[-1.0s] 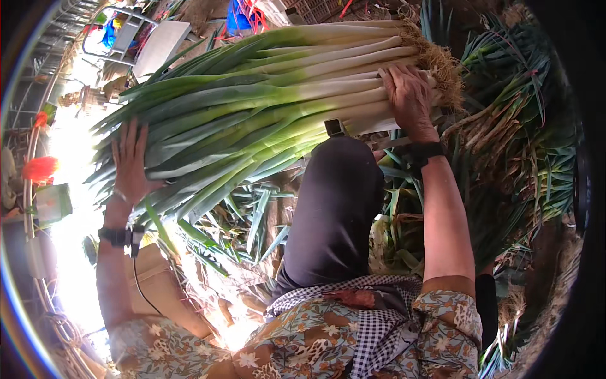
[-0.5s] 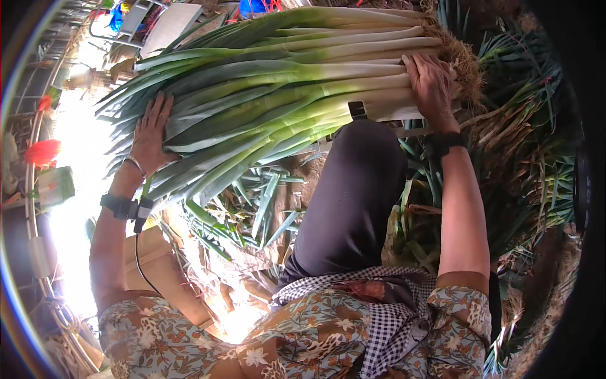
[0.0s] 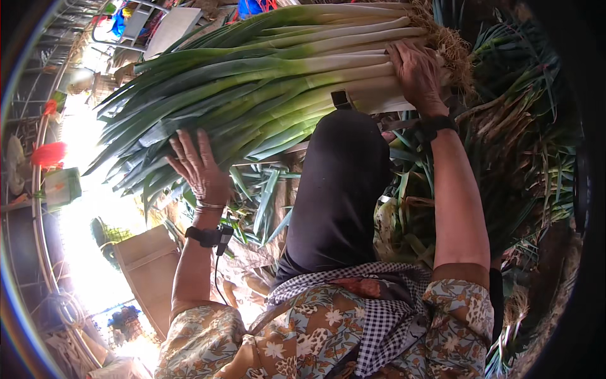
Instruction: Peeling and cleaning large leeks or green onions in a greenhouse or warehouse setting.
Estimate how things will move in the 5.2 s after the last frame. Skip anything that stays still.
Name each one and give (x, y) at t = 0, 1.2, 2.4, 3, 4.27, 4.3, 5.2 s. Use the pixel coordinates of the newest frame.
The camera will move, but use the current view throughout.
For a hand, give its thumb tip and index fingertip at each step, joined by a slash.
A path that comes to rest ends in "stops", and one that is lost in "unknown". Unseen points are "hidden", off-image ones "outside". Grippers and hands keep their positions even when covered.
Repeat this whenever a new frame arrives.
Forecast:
large leek with green leaves: hidden hidden hidden hidden (521, 150) (525, 154) (533, 145)
dry tan leaf strip: hidden hidden (485, 249) (422, 199) (443, 196) stops
left hand: (232, 161)/(199, 130) (190, 161)/(170, 131) (298, 73)/(301, 48) (541, 134)/(542, 122) (531, 163)/(527, 156) (530, 158)/(524, 152) (512, 171)/(512, 173)
right hand: (390, 50)/(395, 48) (391, 57)/(396, 56) (401, 76)/(398, 75) (436, 216)/(438, 221) (483, 194)/(475, 191) (487, 193)/(479, 192) (477, 239)/(489, 241)

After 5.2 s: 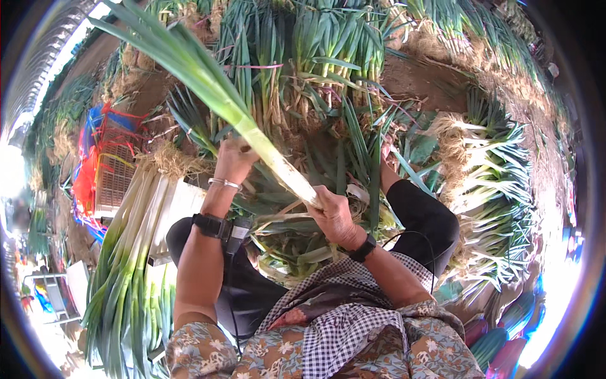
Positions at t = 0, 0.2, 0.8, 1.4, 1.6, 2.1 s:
large leek with green leaves: (242, 123) (233, 134) (243, 152) (224, 143) (244, 146) (265, 157)
left hand: (261, 150)/(266, 150) (197, 123)/(212, 117) (221, 114)/(250, 101) (190, 106)/(220, 86) (211, 108)/(237, 90) (248, 122)/(254, 115)
right hand: (304, 206)/(310, 192) (303, 205)/(304, 190) (274, 181)/(279, 142) (298, 240)/(296, 232) (264, 158)/(265, 147) (279, 161)/(272, 157)

